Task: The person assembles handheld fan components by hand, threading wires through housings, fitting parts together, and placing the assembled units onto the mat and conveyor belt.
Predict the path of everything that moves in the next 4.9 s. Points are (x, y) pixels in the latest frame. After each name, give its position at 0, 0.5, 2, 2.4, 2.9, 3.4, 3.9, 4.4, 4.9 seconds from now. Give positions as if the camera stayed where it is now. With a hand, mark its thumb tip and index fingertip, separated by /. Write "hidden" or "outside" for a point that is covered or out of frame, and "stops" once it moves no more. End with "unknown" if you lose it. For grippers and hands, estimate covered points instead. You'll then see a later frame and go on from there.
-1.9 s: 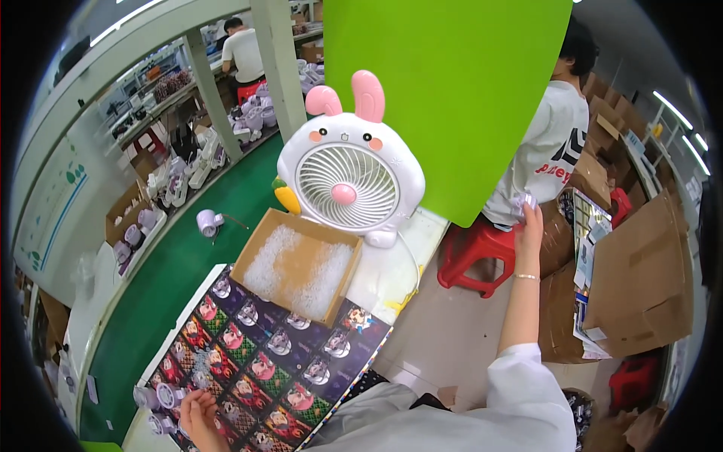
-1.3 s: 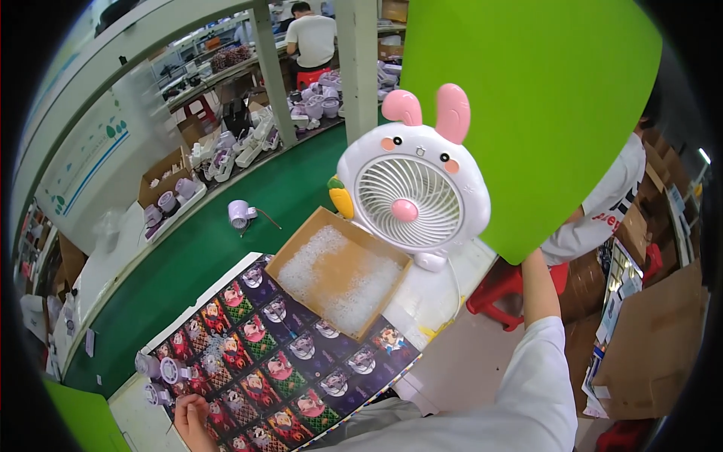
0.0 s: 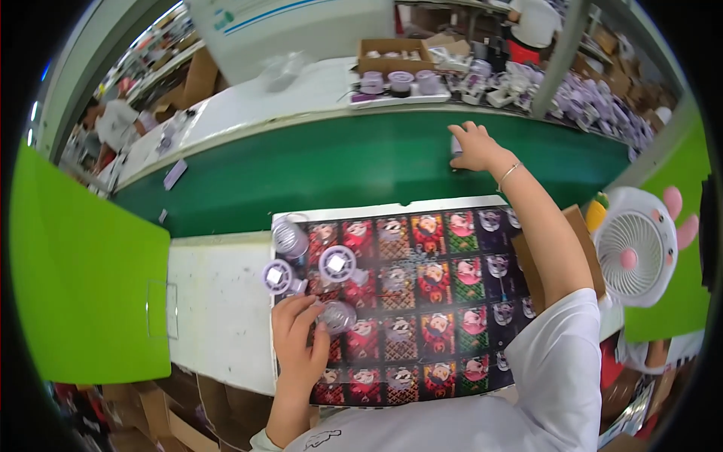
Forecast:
lilac fan head with wires: (459, 148) (447, 126) (454, 322) (414, 349) (404, 346) (404, 342) (403, 338) (414, 342) (423, 345)
lilac fan head with clear cover: (336, 318) hidden (313, 323) stops
left hand: (319, 326)/(320, 308) (367, 315)/(365, 279) (407, 345)/(412, 336) (404, 360)/(406, 353) (397, 369)/(410, 357) (399, 353)/(418, 342) (416, 352)/(419, 343) (428, 356)/(432, 345) (420, 341)/(424, 323)
right hand: (456, 162)/(455, 132) (439, 148)/(448, 115) (471, 335)/(460, 305) (437, 345)/(434, 331) (427, 294)/(432, 285) (406, 346)/(404, 338) (432, 338)/(437, 333) (440, 356)/(444, 348) (460, 342)/(455, 341)

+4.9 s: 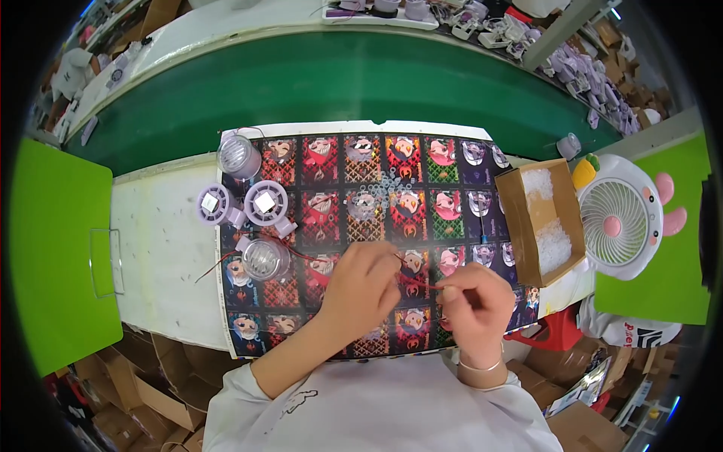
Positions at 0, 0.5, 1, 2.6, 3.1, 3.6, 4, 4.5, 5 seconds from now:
lilac fan head with wires: (388, 285) (381, 287) (386, 280) (381, 286) (365, 304) (384, 299) (397, 296) (411, 292) (408, 296)
left hand: (393, 282)/(400, 260) (390, 280)/(405, 249) (386, 274)/(405, 245) (388, 271)/(407, 249) (392, 297)/(399, 291) (424, 295)/(427, 285) (426, 305)/(436, 287) (410, 289)/(415, 274) (410, 282)/(427, 256)
right hand: (445, 288)/(440, 286) (408, 280)/(402, 270) (455, 228)/(460, 229) (445, 269)/(450, 247) (433, 184)/(421, 174) (452, 288)/(448, 278) (448, 299)/(449, 291) (477, 257)/(465, 261) (430, 283)/(424, 271)

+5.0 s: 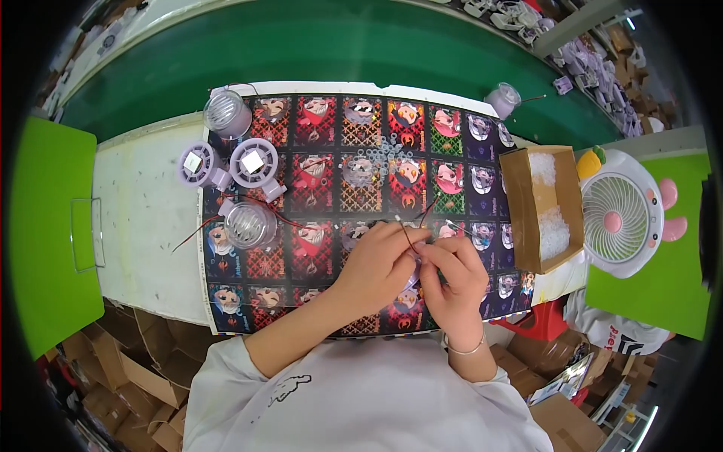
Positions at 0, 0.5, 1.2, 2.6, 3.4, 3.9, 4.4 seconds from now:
lilac fan head with wires: (411, 271) (415, 266) (418, 269) (382, 22) stops
lilac fan head with wires: (503, 99) (503, 99) (503, 99) (465, 63) (439, 249) (405, 276) (406, 272)
left hand: (405, 257)/(424, 230) (405, 256)/(427, 231) (403, 249)/(423, 229) (384, 234)/(397, 216) (392, 227)/(401, 220) (427, 250)/(433, 229) (427, 255)/(433, 232)
right hand: (427, 259)/(422, 246) (456, 237)/(460, 232) (434, 250)/(435, 246) (460, 74)/(472, 56) (454, 236)/(466, 207) (412, 268)/(429, 233) (414, 265)/(432, 234)

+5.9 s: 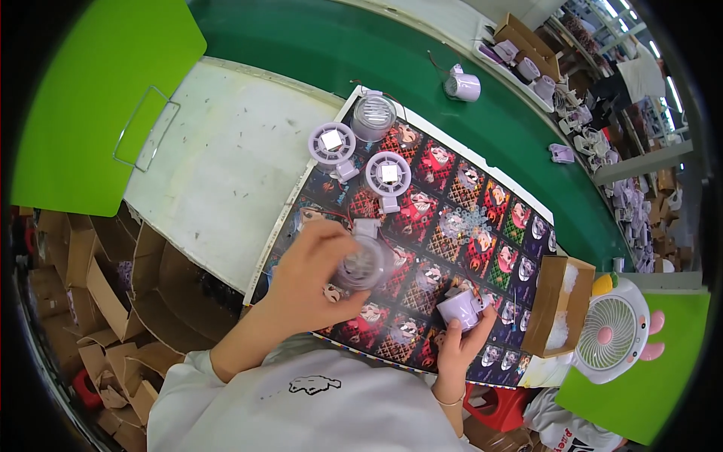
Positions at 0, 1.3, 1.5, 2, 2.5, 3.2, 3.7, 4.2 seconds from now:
lilac fan head with white square plate: (332, 142) (313, 185) (311, 186) (320, 215) stops
lilac fan head with clear grille: (374, 118) (374, 118) (374, 118) (374, 118) (389, 114) (385, 122) (329, 131) (321, 133)
left hand: (358, 289)/(358, 248) (326, 178)/(305, 164) (324, 175)/(301, 169) (355, 151)/(353, 101) (385, 140)/(383, 88) (381, 155)/(412, 132) (317, 160)/(333, 110) (399, 207)/(409, 163)

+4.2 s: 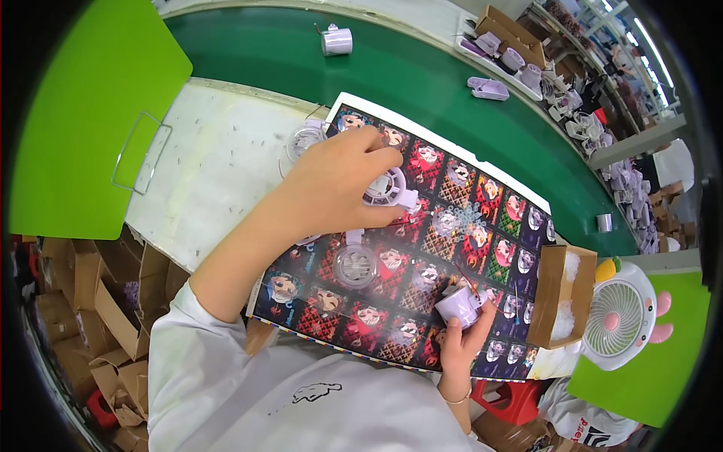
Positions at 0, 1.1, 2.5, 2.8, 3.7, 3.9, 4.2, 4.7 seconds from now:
lilac fan head with wires: (459, 306) (453, 327) hidden hidden hidden hidden hidden (447, 320)
lilac fan head with white square plate: (384, 186) (353, 183) stops
left hand: (390, 212)/(395, 168) (456, 314)/(466, 297) (435, 330)/(458, 318) (449, 339)/(466, 324) (456, 322)/(466, 312) (454, 322)/(467, 309) (448, 309)/(462, 297) (446, 298)/(465, 287)
right hand: (449, 316)/(476, 296) (434, 339)/(471, 313) (447, 250)/(446, 242) (461, 254)/(461, 247) (482, 332)/(499, 318) (486, 331)/(499, 313) (489, 320)/(498, 312) (467, 303)/(469, 295)

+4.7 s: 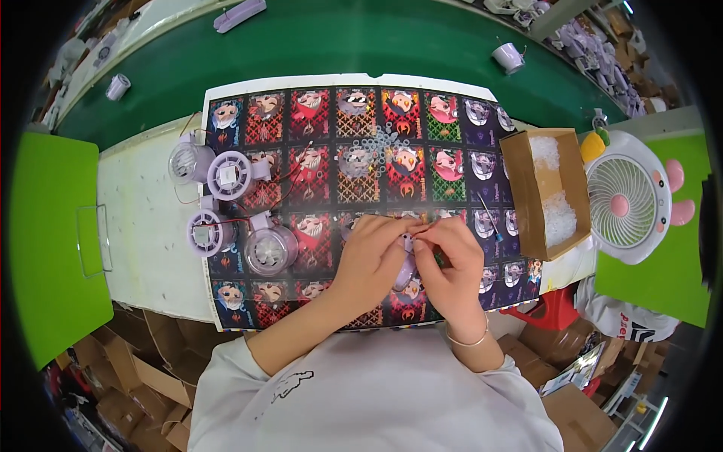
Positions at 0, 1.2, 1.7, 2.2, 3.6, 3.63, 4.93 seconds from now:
lilac fan head with wires: (403, 269) (397, 254) (414, 263) (414, 258) stops
left hand: (395, 244)/(413, 223) (395, 246)/(410, 225) (406, 239)/(416, 221) (399, 241)/(419, 226) (405, 261)/(412, 249) (403, 261)/(411, 250) (402, 237)/(416, 211)
right hand: (421, 242)/(416, 233) (417, 256)/(420, 250) (430, 236)/(430, 230) (463, 211)/(469, 205) (428, 269)/(435, 258) (427, 270)/(434, 259) (473, 204)/(478, 204)

